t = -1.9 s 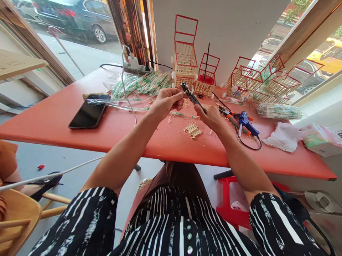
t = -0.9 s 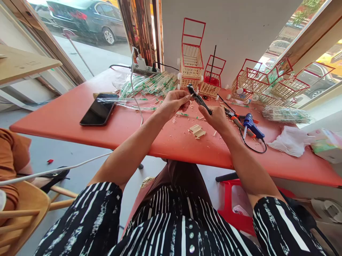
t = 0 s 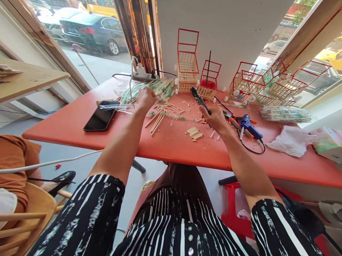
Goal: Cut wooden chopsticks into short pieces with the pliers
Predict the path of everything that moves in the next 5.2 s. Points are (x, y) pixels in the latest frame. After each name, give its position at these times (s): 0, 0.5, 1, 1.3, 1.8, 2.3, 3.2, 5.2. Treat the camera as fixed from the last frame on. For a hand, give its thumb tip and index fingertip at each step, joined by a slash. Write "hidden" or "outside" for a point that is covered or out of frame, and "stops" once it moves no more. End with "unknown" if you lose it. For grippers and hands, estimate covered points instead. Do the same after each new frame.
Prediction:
left hand: (156, 100)/(155, 99) (161, 103)/(160, 102) (157, 95)/(155, 93) (145, 88)/(140, 91) (165, 90)/(161, 92) (161, 95)/(162, 94) (163, 92)/(158, 91) (155, 78)/(155, 80)

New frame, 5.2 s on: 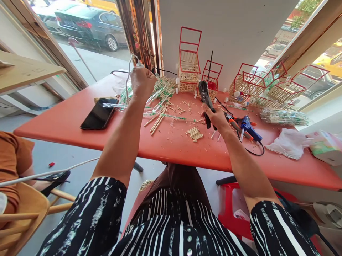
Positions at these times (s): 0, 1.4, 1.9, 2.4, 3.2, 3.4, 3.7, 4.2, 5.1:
black cutting pliers: (206, 100) (231, 90) (236, 94) (231, 95) (276, 107) (277, 106) (270, 101) (235, 94) (233, 95)
pair of wooden chopsticks: hidden (204, 97) (208, 111) (207, 102) (253, 87) (252, 85) (234, 88) (200, 110) (197, 108)
clear and green chopstick wrapper: hidden (201, 102) (205, 114) (204, 106) (181, 88) (164, 68) hidden hidden hidden
left hand: (156, 76)/(156, 79) (189, 118)/(187, 125) (194, 127)/(189, 133) (192, 121)/(188, 128) (172, 95)/(168, 104) (156, 93)/(155, 97) (148, 90)/(147, 98) (190, 104)/(186, 109) (171, 113)/(174, 114)
right hand: (201, 102)/(203, 116) (221, 91)/(215, 97) (221, 89)/(221, 99) (217, 90)/(216, 99) (275, 90)/(265, 101) (270, 89)/(264, 100) (264, 87)/(255, 97) (216, 92)/(221, 102) (217, 92)/(220, 103)

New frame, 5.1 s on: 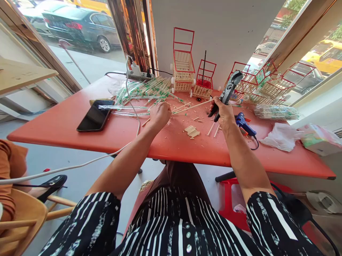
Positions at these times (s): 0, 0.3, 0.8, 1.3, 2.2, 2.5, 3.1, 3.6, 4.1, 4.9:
black cutting pliers: (227, 92) (228, 92) (228, 90) (219, 91) (200, 92) (197, 93) (207, 91) (205, 92) (204, 93) (200, 94)
pair of wooden chopsticks: (193, 107) (195, 108) (197, 110) (199, 103) (204, 86) (201, 86) (198, 103) (197, 102) (198, 100) (199, 95)
left hand: (168, 112)/(170, 113) (177, 109)/(178, 110) (184, 115)/(187, 113) (187, 117)/(187, 111) (192, 111)/(184, 91) (194, 111)/(185, 94) (192, 110)/(192, 112) (195, 115)/(193, 120) stops

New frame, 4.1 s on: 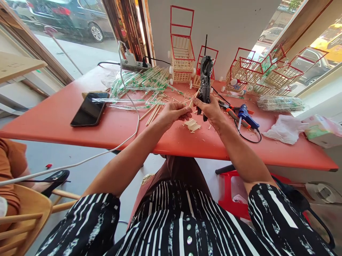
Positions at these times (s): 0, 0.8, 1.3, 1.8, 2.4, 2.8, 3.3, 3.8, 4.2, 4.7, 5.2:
black cutting pliers: (205, 82) (201, 84) (200, 93) (194, 99) (193, 100) (189, 101) (188, 102) (188, 100) stops
pair of wooden chopsticks: (199, 90) (200, 85) (182, 54) (196, 67) (195, 74) (191, 82) (190, 85) (190, 82) (190, 81) (191, 82) (192, 78)
left hand: (195, 107)/(192, 113) (194, 105)/(192, 110) (179, 89)/(176, 94) (186, 96)/(182, 100) (187, 99)/(183, 104) (185, 102)/(181, 106) (182, 104)/(180, 106) (180, 101)/(179, 104) (180, 100)/(179, 103) stops
right hand: (188, 96)/(194, 100) (185, 98)/(193, 102) (194, 98)/(197, 107) (189, 105)/(195, 113) (188, 104)/(195, 115) (185, 106)/(197, 119) (186, 107)/(199, 119) (186, 105)/(199, 118) stops

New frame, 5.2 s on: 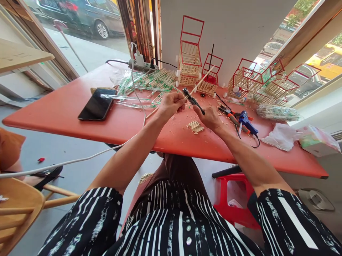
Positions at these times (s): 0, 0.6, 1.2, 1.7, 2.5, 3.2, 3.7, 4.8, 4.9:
black cutting pliers: (193, 101) (194, 101) (199, 105) (195, 100) (193, 101) (194, 100) (203, 95) (200, 97) (199, 97)
pair of wooden chopsticks: (199, 83) (200, 84) (207, 81) (201, 78) (203, 78) (204, 78) (212, 77) (209, 77) (208, 77)
left hand: (185, 101)/(186, 103) (188, 102)/(186, 103) (191, 103)/(189, 105) (188, 100)/(185, 101) (185, 100)/(186, 101) (189, 98)/(187, 100) (190, 115)/(187, 117) (189, 121)/(191, 123) (189, 121)/(191, 123)
right hand: (192, 106)/(202, 119) (192, 107)/(202, 117) (196, 117)/(204, 120) (196, 110)/(201, 116) (193, 110)/(200, 119) (195, 110)/(200, 118) (201, 107)/(205, 115) stops

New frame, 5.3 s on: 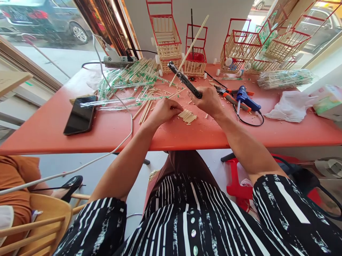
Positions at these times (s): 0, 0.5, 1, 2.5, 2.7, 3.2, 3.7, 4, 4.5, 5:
black cutting pliers: (184, 80) (184, 80) (184, 82) (186, 85) (187, 72) (188, 90) (188, 93) (189, 91) (189, 89) (191, 86)
pair of wooden chopsticks: (189, 51) (189, 51) (188, 52) (191, 51) (192, 33) (191, 57) (190, 58) (191, 55) (190, 57) (197, 45)
left hand: (180, 111)/(183, 113) (176, 107)/(180, 107) (168, 76)/(171, 90) (179, 81)/(179, 86) (181, 67)/(179, 76) (184, 82)/(183, 91) (186, 79)/(183, 91) (186, 77)/(183, 89) (183, 81)/(181, 89) (181, 75)/(181, 84)
right hand: (187, 93)/(195, 101) (186, 94)/(194, 101) (187, 94)/(193, 101) (190, 94)/(195, 100) (191, 84)/(198, 92) (192, 97)/(197, 104) (192, 100)/(197, 105) (192, 98)/(197, 104) (192, 99)/(196, 103) (193, 98)/(196, 100)

